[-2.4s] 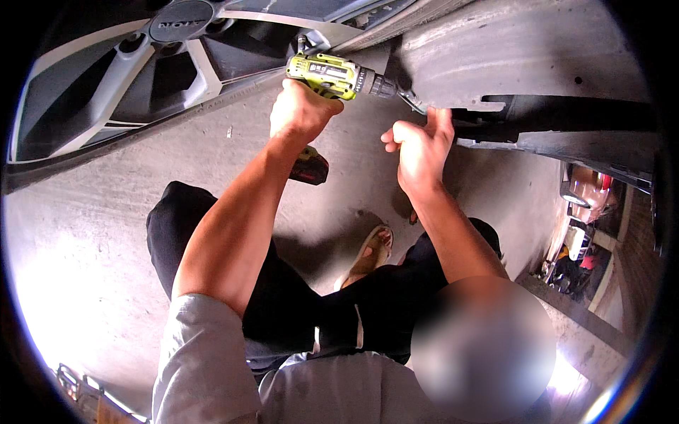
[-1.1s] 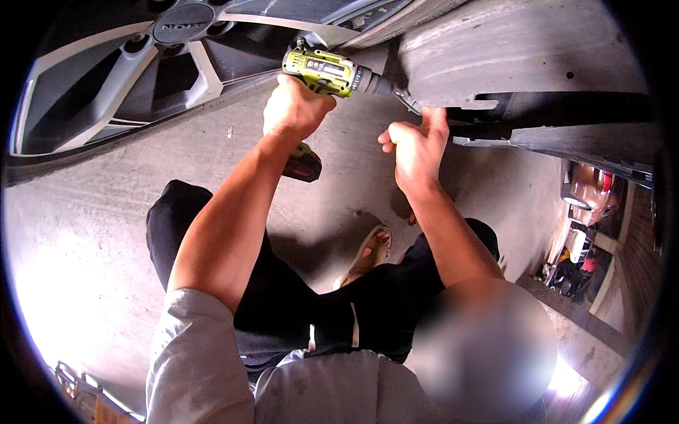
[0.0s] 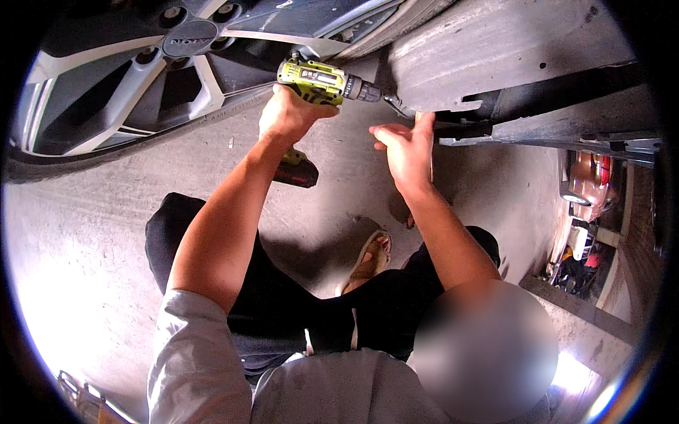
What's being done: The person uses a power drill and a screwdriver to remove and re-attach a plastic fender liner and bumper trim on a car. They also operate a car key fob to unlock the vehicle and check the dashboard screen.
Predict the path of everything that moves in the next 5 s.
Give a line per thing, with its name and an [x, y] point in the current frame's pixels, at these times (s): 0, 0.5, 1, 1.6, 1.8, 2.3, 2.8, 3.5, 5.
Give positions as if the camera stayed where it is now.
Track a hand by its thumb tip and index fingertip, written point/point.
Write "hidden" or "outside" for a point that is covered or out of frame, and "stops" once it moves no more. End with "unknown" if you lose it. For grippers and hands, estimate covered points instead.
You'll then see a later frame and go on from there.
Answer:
yellow-green cordless drill: [313, 85] [314, 87] [318, 92] [279, 120] [295, 149] [315, 168] [309, 182] [297, 189] [273, 225]
gray plastic fender liner: [472, 55] [472, 55] [472, 55] [472, 55] [472, 55] [472, 55] [452, 60] [414, 52] [445, 37]
small dark screw: hidden [395, 101] [391, 101] [367, 171] [367, 193] hidden hidden hidden hidden
left hand: [329, 112]/[296, 94] [333, 116]/[324, 101] [332, 119]/[323, 106] [284, 148]/[251, 117] [292, 175]/[268, 143] [307, 189]/[288, 149] [304, 204]/[290, 167] [291, 213]/[276, 182] [420, 119]/[424, 112]
right hand: [377, 128]/[407, 104] [382, 119]/[380, 114] [396, 106]/[392, 95] [364, 172]/[363, 168] [366, 196]/[369, 194] [357, 165]/[369, 154] [367, 127]/[416, 98] [335, 116]/[397, 79] [346, 114]/[378, 94]

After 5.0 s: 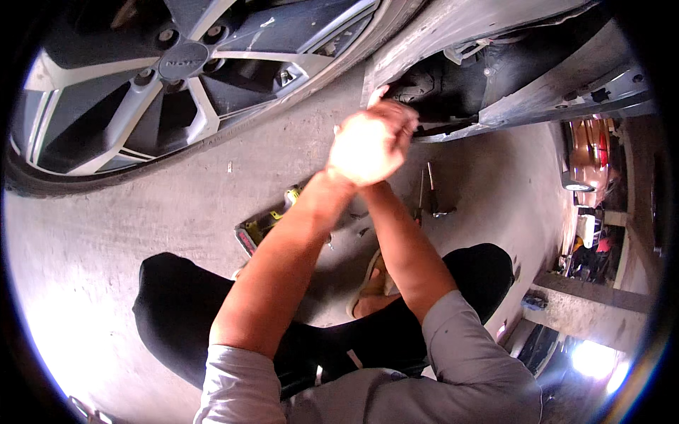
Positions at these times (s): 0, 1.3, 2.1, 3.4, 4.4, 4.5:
yellow-green cordless drill: [272, 217] [272, 217] hidden [433, 132] [440, 142] [441, 143]
gray plastic fender liner: [424, 37] [411, 44] [394, 29] outside [441, 34] [442, 35]
left hand: [410, 119]/[413, 112] [419, 110]/[407, 97] [406, 102]/[399, 95] [418, 94]/[414, 96] [438, 103]/[436, 108] [439, 103]/[437, 107]
right hand: [340, 128]/[369, 104] [318, 184]/[325, 177] [285, 225]/[299, 220] [463, 179]/[452, 174] [448, 157]/[453, 161] [448, 158]/[454, 162]

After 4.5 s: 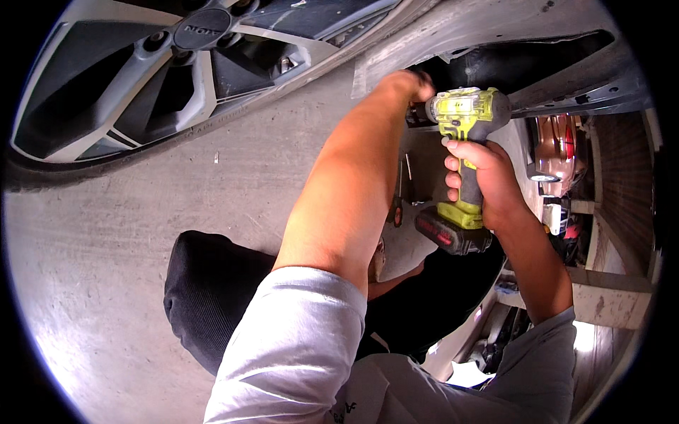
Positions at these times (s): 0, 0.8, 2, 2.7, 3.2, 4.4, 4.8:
yellow-green cordless drill: [468, 127] [469, 117] [489, 122] [493, 164] [422, 204] [389, 171] [383, 145]
gray plastic fender liner: [435, 37] [412, 43] [431, 33] [442, 16] [429, 37] [434, 52] [442, 57]
left hand: [426, 98]/[421, 101] [419, 92]/[415, 101] [396, 111]/[399, 104] [393, 96]/[390, 91] [436, 102]/[423, 94] [394, 123]/[404, 111] [383, 125]/[394, 107]
right hand: [452, 143]/[454, 147] [457, 138]/[457, 139] [463, 142]/[466, 146] [465, 199]/[461, 182] [431, 219]/[431, 200] [383, 180]/[381, 157] [380, 151]/[420, 114]

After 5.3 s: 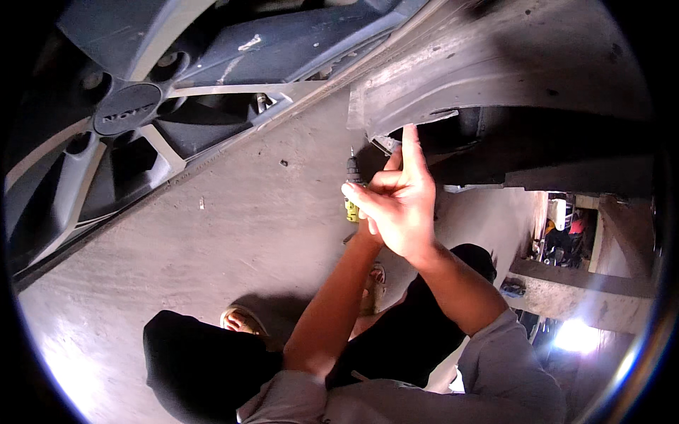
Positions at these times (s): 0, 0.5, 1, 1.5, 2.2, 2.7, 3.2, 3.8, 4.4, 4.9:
gray plastic fender liner: [451, 74] [446, 74] [451, 67] [454, 60] [462, 67] [456, 64] [450, 69] [451, 76] [400, 95] hidden
dark gray car bumper trim: [552, 164] [552, 164] [552, 164] [552, 164] [552, 164] [559, 173] [556, 167] [567, 154] [506, 166] [473, 157]
left hand: [407, 177]/[401, 151] [439, 199]/[427, 168] [449, 213]/[433, 178] [452, 220]/[433, 181] [440, 198]/[412, 152] [425, 189]/[394, 136] [423, 183]/[387, 138] [413, 161]/[383, 130] [411, 150]/[386, 129] [396, 143]/[372, 162]
right hand: [351, 190]/[412, 127] [346, 183]/[412, 121] [342, 180]/[409, 118] [339, 177]/[412, 112] [343, 185]/[417, 120] [334, 181]/[411, 124] [329, 184]/[411, 129] [350, 196]/[416, 136] [336, 283]/[339, 228] [465, 287]/[464, 256]

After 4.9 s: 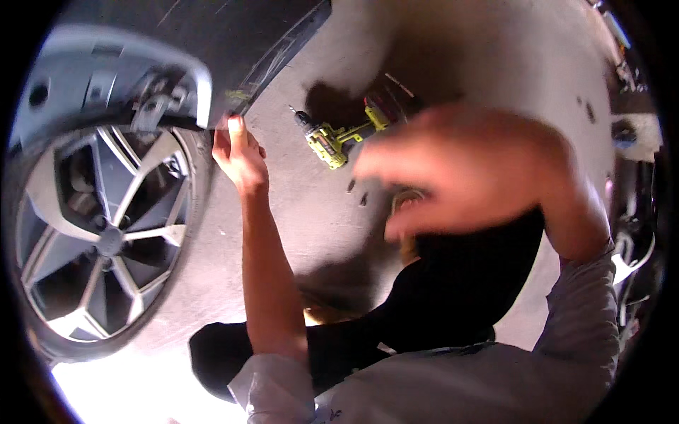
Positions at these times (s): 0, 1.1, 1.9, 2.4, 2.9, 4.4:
dark gray car bumper trim: [244, 64] [219, 62] [228, 51] [254, 31] [245, 41] [266, 38]
left hand: [230, 114]/[246, 136] [233, 145]/[236, 170] [241, 142]/[240, 150] [273, 136]/[241, 134] [228, 133]/[238, 153] [221, 142]/[226, 151]
right hand: [406, 222]/[377, 171] [280, 136]/[258, 112] [274, 133]/[265, 89] [266, 122]/[253, 77] [282, 136]/[265, 88] [306, 139]/[303, 126]

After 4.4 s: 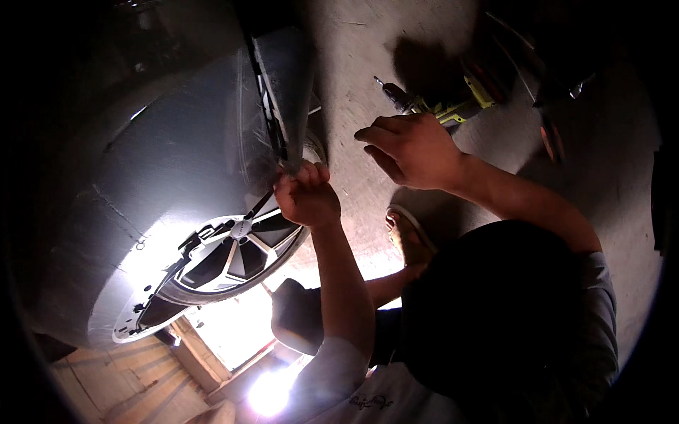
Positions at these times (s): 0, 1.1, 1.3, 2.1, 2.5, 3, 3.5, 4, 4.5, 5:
dark gray car bumper trim: [228, 143] [215, 136] [212, 133] [220, 141] [220, 141] [220, 141] [220, 141] [220, 141] [240, 183] [265, 119]
left hand: [285, 175]/[293, 180] [263, 184]/[281, 200] [251, 179]/[276, 202] [371, 158]/[372, 149] [504, 116]/[502, 110] [556, 104]/[546, 89] [353, 106]/[365, 95] [270, 179]/[260, 169] [289, 144]/[290, 158] [314, 118]/[303, 132]
right hand: [374, 149]/[366, 137] [356, 117]/[345, 70] [299, 108]/[319, 24] [395, 114]/[403, 51] [542, 138]/[556, 120] unknown

